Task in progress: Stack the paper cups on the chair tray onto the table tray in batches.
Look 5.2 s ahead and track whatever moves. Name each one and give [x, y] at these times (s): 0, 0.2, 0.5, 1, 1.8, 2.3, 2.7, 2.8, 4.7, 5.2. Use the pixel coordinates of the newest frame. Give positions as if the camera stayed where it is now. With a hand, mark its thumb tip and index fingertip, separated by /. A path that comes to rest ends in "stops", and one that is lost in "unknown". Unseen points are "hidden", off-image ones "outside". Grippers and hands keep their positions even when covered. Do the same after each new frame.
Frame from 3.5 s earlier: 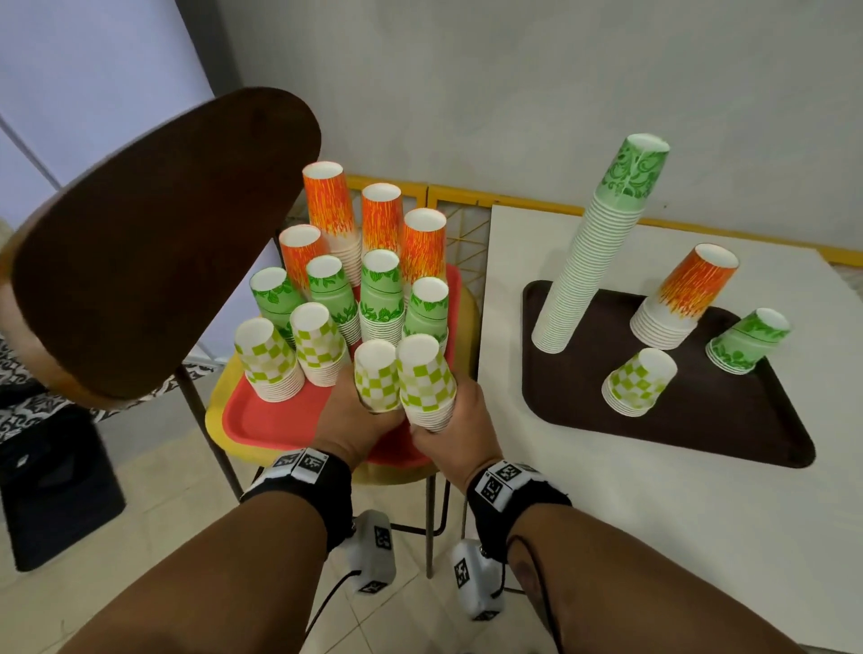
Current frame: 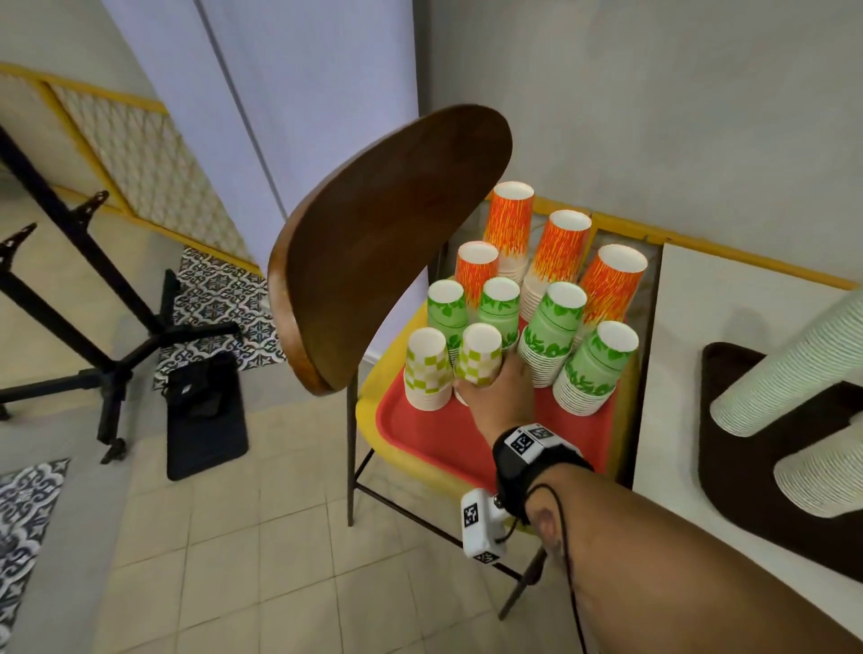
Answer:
green checkered cup stack: hidden hidden [495, 370] [504, 381] outside outside outside outside hidden hidden
green checkered cup stack: [427, 368] [427, 368] [428, 361] [450, 373] outside outside hidden hidden outside outside

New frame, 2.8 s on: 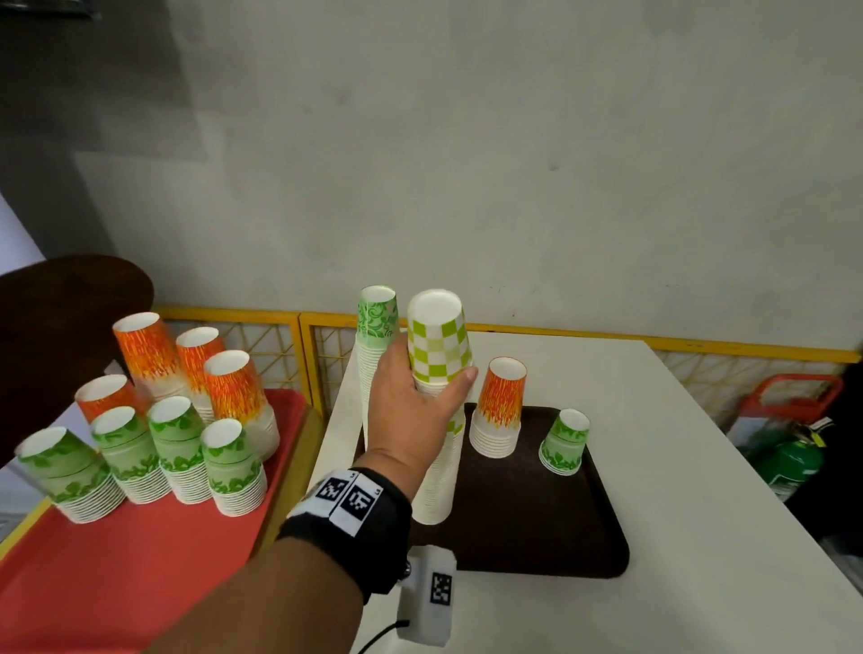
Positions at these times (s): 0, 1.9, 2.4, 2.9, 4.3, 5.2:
green leaf cup stack: [233, 467] hidden [244, 472] [231, 493] [579, 447] [572, 424]
green leaf cup stack: [182, 449] [182, 449] [183, 447] [159, 500] [514, 458] hidden

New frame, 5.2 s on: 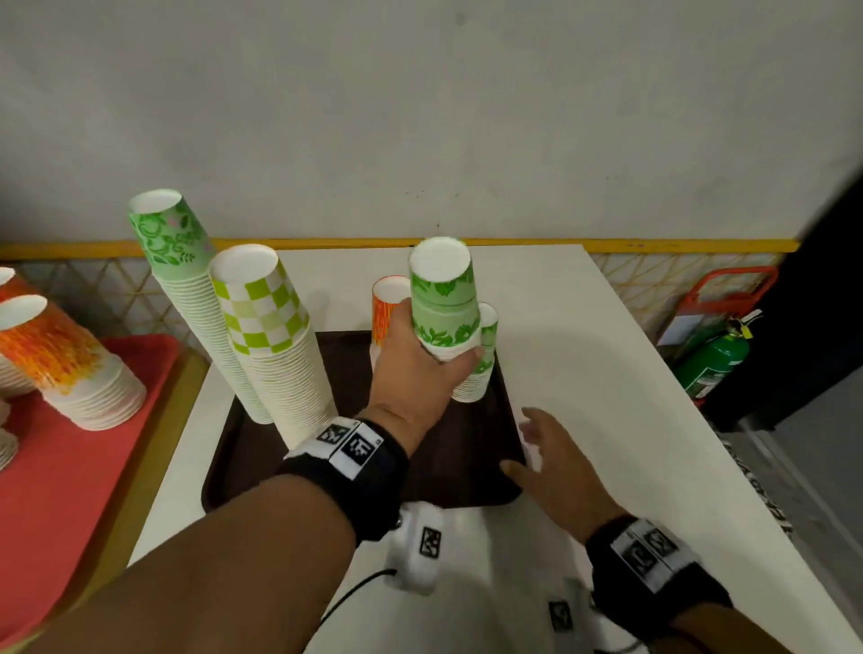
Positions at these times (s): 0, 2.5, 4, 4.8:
green leaf cup stack: hidden outside outside [507, 226]
green leaf cup stack: outside outside [71, 485] [393, 334]

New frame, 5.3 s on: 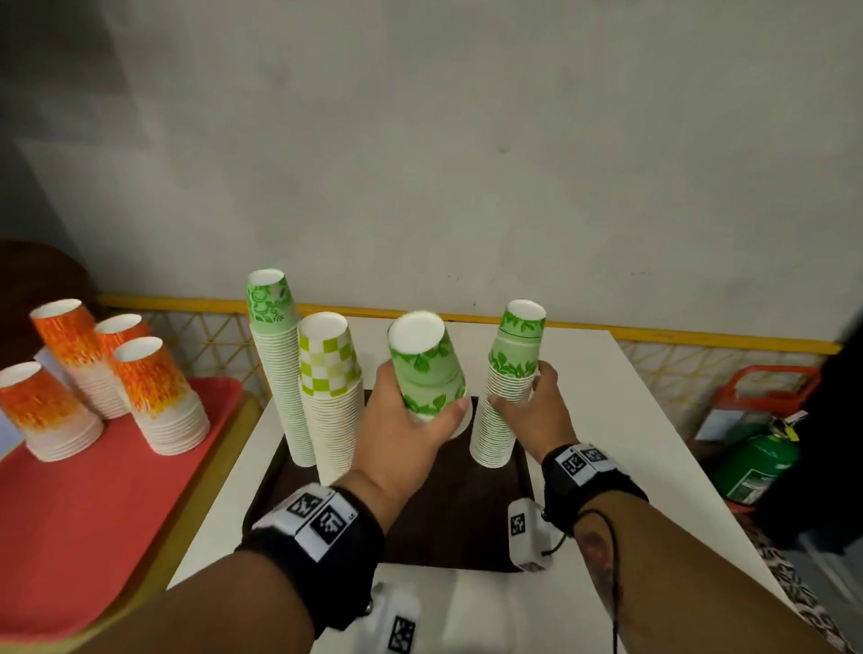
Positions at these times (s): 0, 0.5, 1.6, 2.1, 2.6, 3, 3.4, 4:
green leaf cup stack: [429, 371] hidden [502, 327] stops
orange flame cup stack: [160, 395] [160, 395] [160, 395] [160, 395] [167, 384] [159, 402] [125, 427] [317, 562]
orange flame cup stack: [46, 411] [46, 411] [46, 411] [46, 411] [46, 411] [53, 408] [65, 428] [194, 510]

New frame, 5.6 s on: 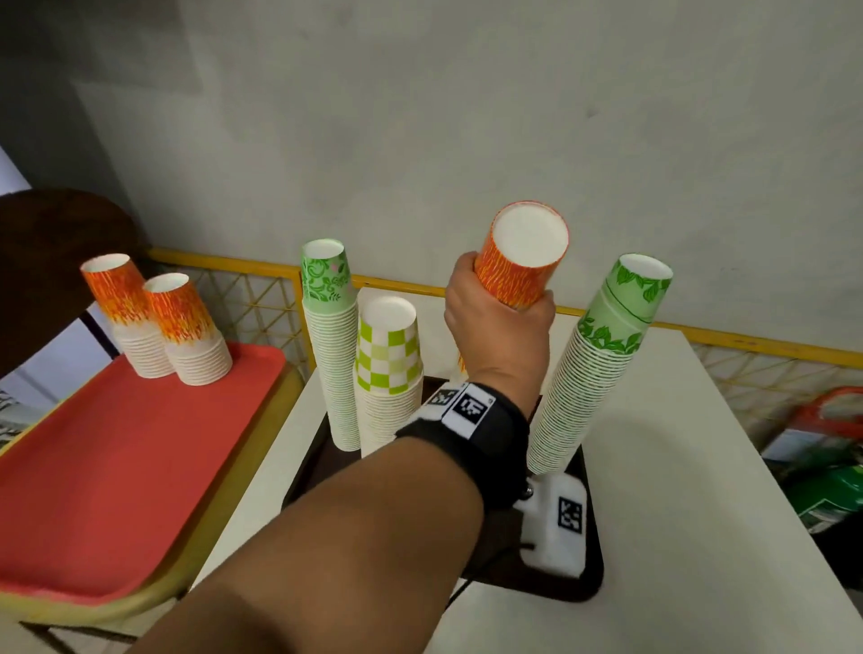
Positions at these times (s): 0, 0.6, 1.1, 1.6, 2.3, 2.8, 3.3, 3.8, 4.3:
orange flame cup stack: [186, 329] [186, 329] [186, 329] [186, 329] [190, 329] [199, 365] [198, 371] [164, 427] [244, 510]
orange flame cup stack: [127, 314] [127, 314] [127, 314] [127, 314] [127, 314] [133, 312] [135, 325] [100, 402] [132, 454]

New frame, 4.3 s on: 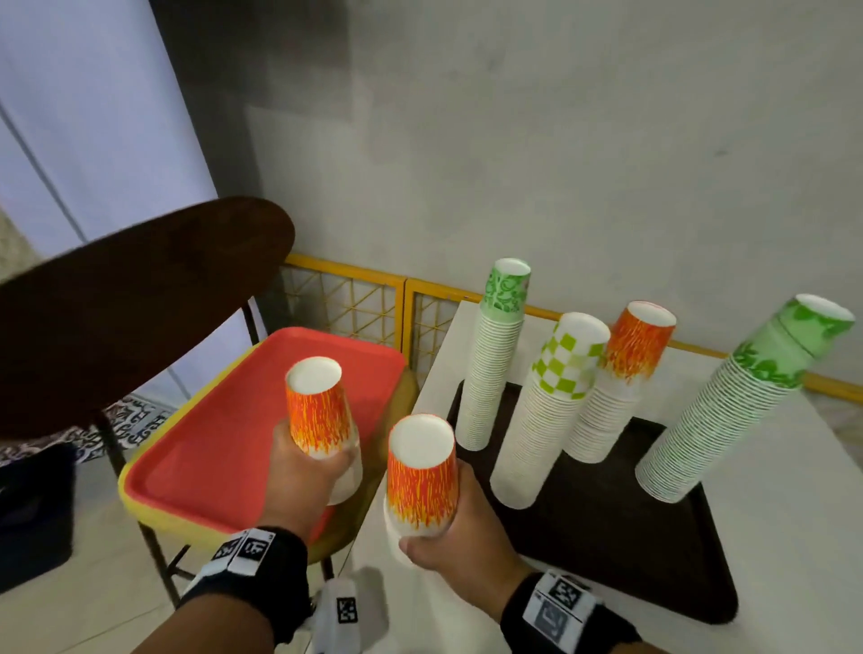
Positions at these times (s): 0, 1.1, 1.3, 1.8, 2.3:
orange flame cup stack: [421, 485] [737, 280] [709, 234] [633, 317] [640, 334]
orange flame cup stack: [322, 425] [630, 453] [626, 439] [614, 425] hidden
left hand: [361, 450]/[315, 422] [663, 532]/[623, 423] [666, 520]/[618, 407] [665, 520]/[608, 403] unknown
right hand: [394, 545]/[428, 461] [694, 342]/[765, 285] [674, 285]/[741, 235] [609, 359]/[650, 331] unknown

